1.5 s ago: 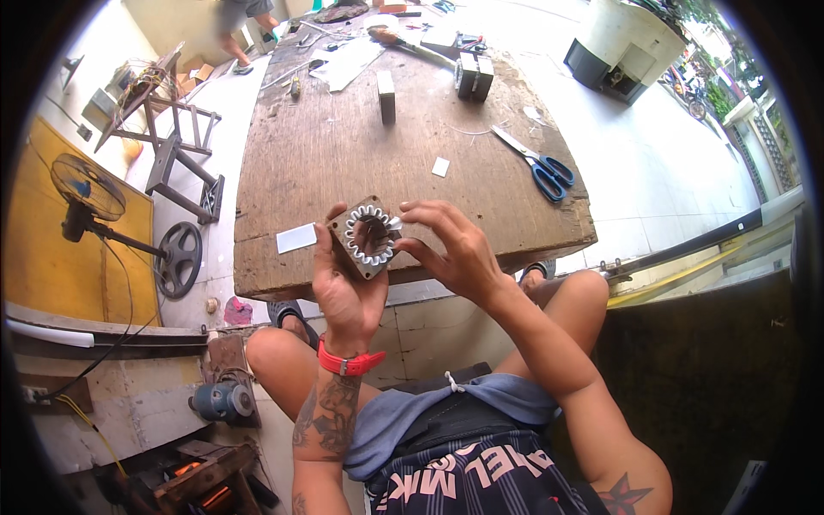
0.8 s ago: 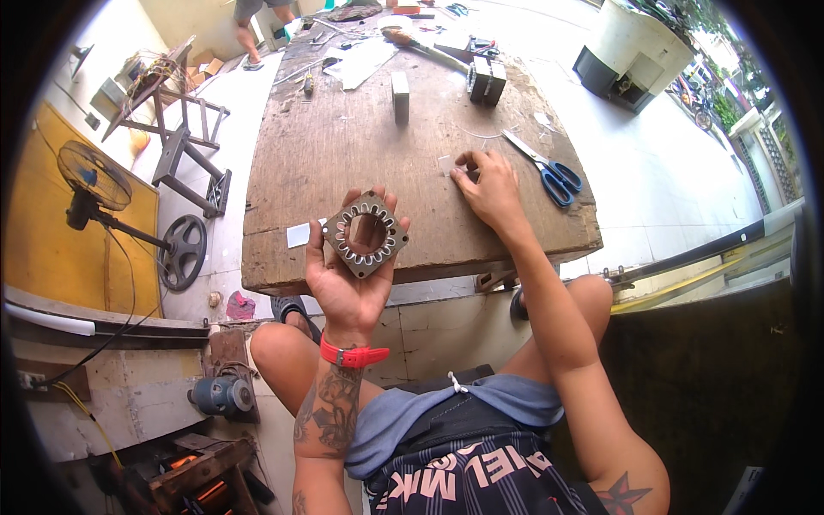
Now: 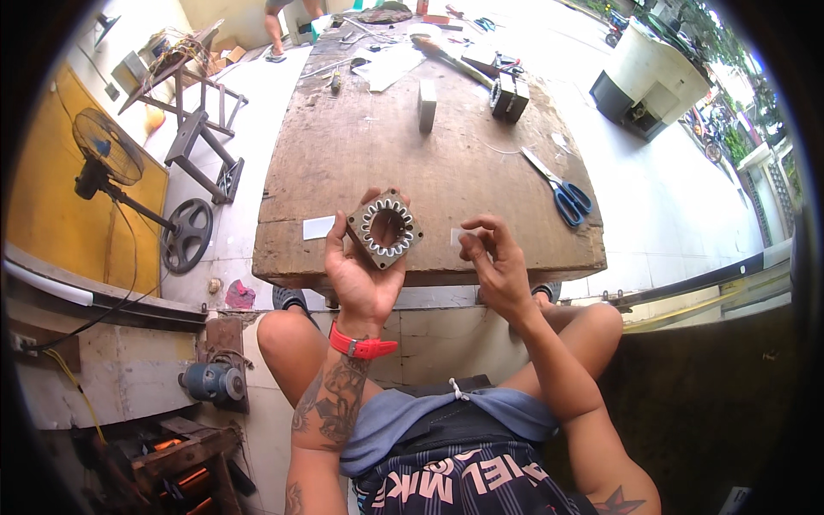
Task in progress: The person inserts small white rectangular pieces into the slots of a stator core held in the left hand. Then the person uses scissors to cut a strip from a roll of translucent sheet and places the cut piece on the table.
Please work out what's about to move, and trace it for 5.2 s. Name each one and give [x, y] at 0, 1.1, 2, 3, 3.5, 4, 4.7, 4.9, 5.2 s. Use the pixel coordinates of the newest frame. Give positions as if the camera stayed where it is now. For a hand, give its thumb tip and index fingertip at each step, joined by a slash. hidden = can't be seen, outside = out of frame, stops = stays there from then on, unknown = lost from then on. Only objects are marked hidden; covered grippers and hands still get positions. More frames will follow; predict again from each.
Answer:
stator core with white slot liners: [385, 229] [399, 238] [421, 232] [488, 88] stops
small white insulation piece: [460, 237] [419, 240] [472, 228] [624, 211] [607, 220] [625, 206] [622, 210] stops
white rectangular insulation strip: [318, 228] [318, 228] [318, 228] [318, 228] [318, 229] [412, 136] [423, 119] stops
left hand: [335, 214]/[376, 190] [354, 222]/[386, 195] [405, 226]/[403, 188] [484, 91]/[481, 58] [300, 229]/[292, 215] [401, 147]/[384, 135] [417, 126]/[397, 120] stops
right hand: [460, 244]/[458, 234] [439, 254]/[425, 239] [467, 239]/[475, 234] [616, 210]/[623, 204] [623, 202]/[632, 182] [626, 204]/[636, 187] [615, 212]/[629, 186] stops

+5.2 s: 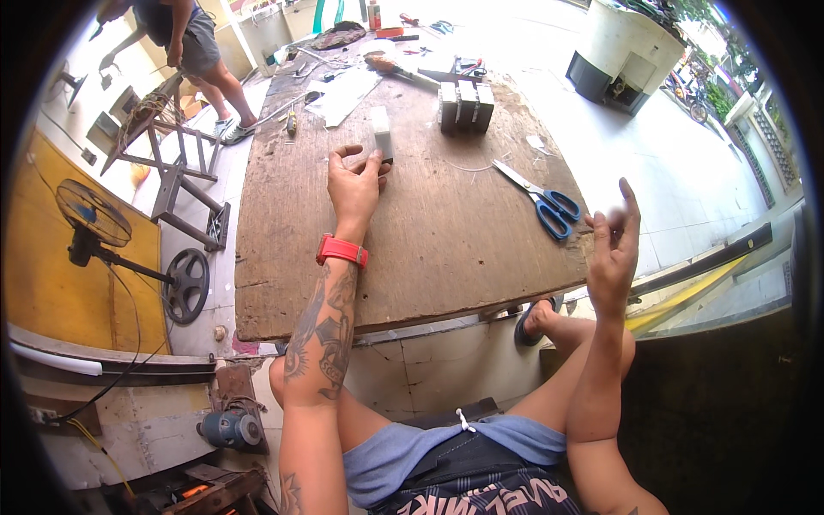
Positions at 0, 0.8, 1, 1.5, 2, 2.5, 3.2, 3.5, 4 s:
white rectangular insulation strip: [382, 145] [486, 234] [464, 254] [373, 146] [382, 147] [383, 148] [382, 148] [333, 143] [366, 129]
left hand: [378, 151]/[361, 149] [474, 240]/[458, 217] [461, 261]/[456, 243] [380, 157]/[377, 154] [388, 160]/[381, 162] [391, 162]/[383, 164] [388, 160]/[381, 159] [329, 151]/[331, 147] [340, 142]/[322, 137]
right hand: [600, 217]/[620, 181] [503, 235]/[502, 223] [487, 248]/[487, 227] [549, 247]/[565, 215] stops

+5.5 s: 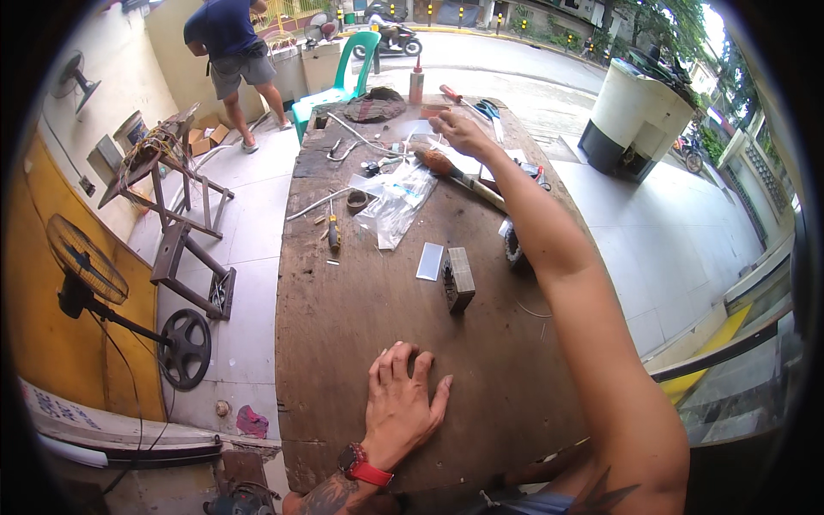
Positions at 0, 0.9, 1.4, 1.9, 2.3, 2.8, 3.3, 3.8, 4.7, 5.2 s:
bare metal stator core: [458, 279] [458, 279] [458, 279] [458, 279] [458, 279] [458, 279] [458, 279] [458, 279] [458, 279] [451, 303]
curled translucent sheet scrap: [415, 129] [463, 158] [489, 213] stops
roll of translucent sheet: hidden hidden hidden hidden hidden [680, 251] [492, 253] [449, 377] [577, 335] [590, 334]
left hand: [446, 382]/[428, 356] [443, 344]/[427, 325] [438, 344]/[425, 329] [441, 353]/[432, 342] [447, 353]/[437, 342] [493, 373]/[481, 339] [507, 432]/[491, 384] [403, 397]/[476, 403] [469, 346]/[458, 295] [458, 326]/[439, 260]
right hand: [428, 119]/[432, 122] [458, 154]/[457, 155] [542, 231]/[541, 214] [774, 285]/[777, 335] [783, 288]/[783, 308] [605, 361]/[589, 325] [484, 453]/[501, 392] [529, 494]/[499, 433] [563, 433]/[553, 369] [593, 413]/[574, 357]

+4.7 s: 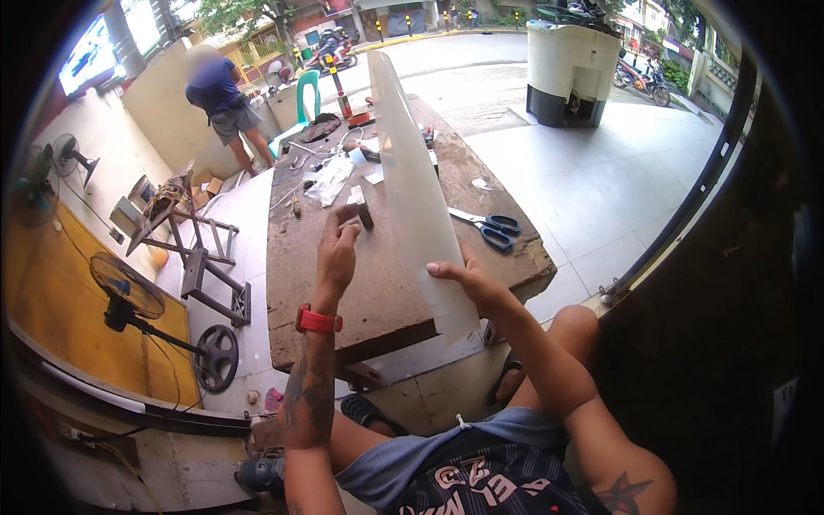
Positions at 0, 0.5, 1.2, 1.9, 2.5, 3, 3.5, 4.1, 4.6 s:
bare metal stator core: [363, 211] [363, 222] [367, 252] stops
roll of translucent sheet: [418, 200] [443, 203] [374, 153] [371, 194] [375, 192] [377, 192] [375, 194] [374, 193] [368, 196]
blue-handled scissors: [485, 224] [485, 224] [486, 226] [486, 228] [493, 226] [427, 296] [406, 291] [401, 286] [410, 258]
left hand: [358, 228]/[350, 205] [377, 239]/[357, 203] [376, 202]/[371, 185] [369, 242]/[367, 226] [369, 239]/[363, 228] [367, 239]/[362, 228] [367, 239]/[360, 229] [367, 239]/[360, 229] [367, 231]/[358, 216]
right hand: [430, 266]/[433, 240] [454, 249]/[457, 232] [402, 177]/[432, 157] [493, 245]/[496, 236] [490, 240]/[499, 215] [416, 314]/[425, 317] [393, 299]/[405, 310] [386, 292]/[395, 306] [405, 276]/[398, 262]

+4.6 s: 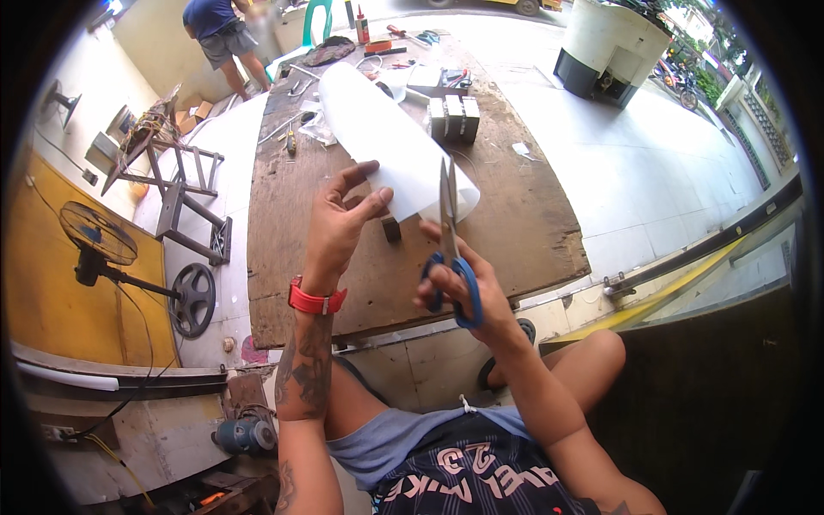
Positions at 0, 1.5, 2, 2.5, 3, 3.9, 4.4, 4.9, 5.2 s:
roll of translucent sheet: [393, 144] [384, 125] [384, 131] [387, 138] [444, 95] outside outside outside [372, 46]
blue-handled scissors: [449, 245] [422, 214] [423, 224] [511, 241] [551, 261] stops
left hand: [387, 191]/[375, 166] [392, 188]/[388, 168] [382, 195]/[374, 175] [380, 188]/[364, 169] outside [260, 144]/[259, 58] [363, 212]/[347, 175] [139, 61]/[198, 22] [179, 209]/[192, 125]
right hand: [438, 266]/[423, 237] [405, 218]/[401, 200] [411, 230]/[407, 211] [511, 267]/[522, 226] [522, 216]/[527, 193] unknown

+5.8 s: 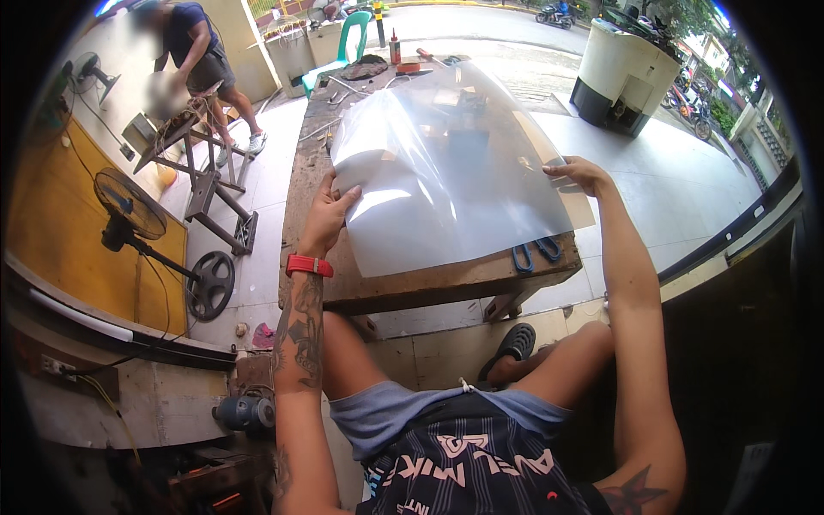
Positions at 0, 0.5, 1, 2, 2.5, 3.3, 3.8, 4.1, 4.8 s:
roll of translucent sheet: [451, 167] [453, 172] [458, 145] [470, 147] [466, 152] [461, 160] [463, 159] [463, 161] hidden
blue-handled scissors: [530, 245] [530, 245] [530, 245] [530, 245] [515, 218] [490, 275] [442, 253] [438, 244] [439, 241]
left hand: [358, 186]/[347, 167] [340, 224]/[330, 202] [318, 170]/[317, 153] [408, 193]/[399, 177] [413, 191]/[404, 175] [415, 206]/[405, 190] stops
right hand: [542, 168]/[546, 169] [556, 160]/[556, 158] [577, 142]/[573, 134] [501, 159]/[497, 161] [511, 214]/[523, 202] [476, 306]/[480, 299] [428, 276]/[432, 287] [421, 265]/[425, 279] [422, 260]/[422, 275]

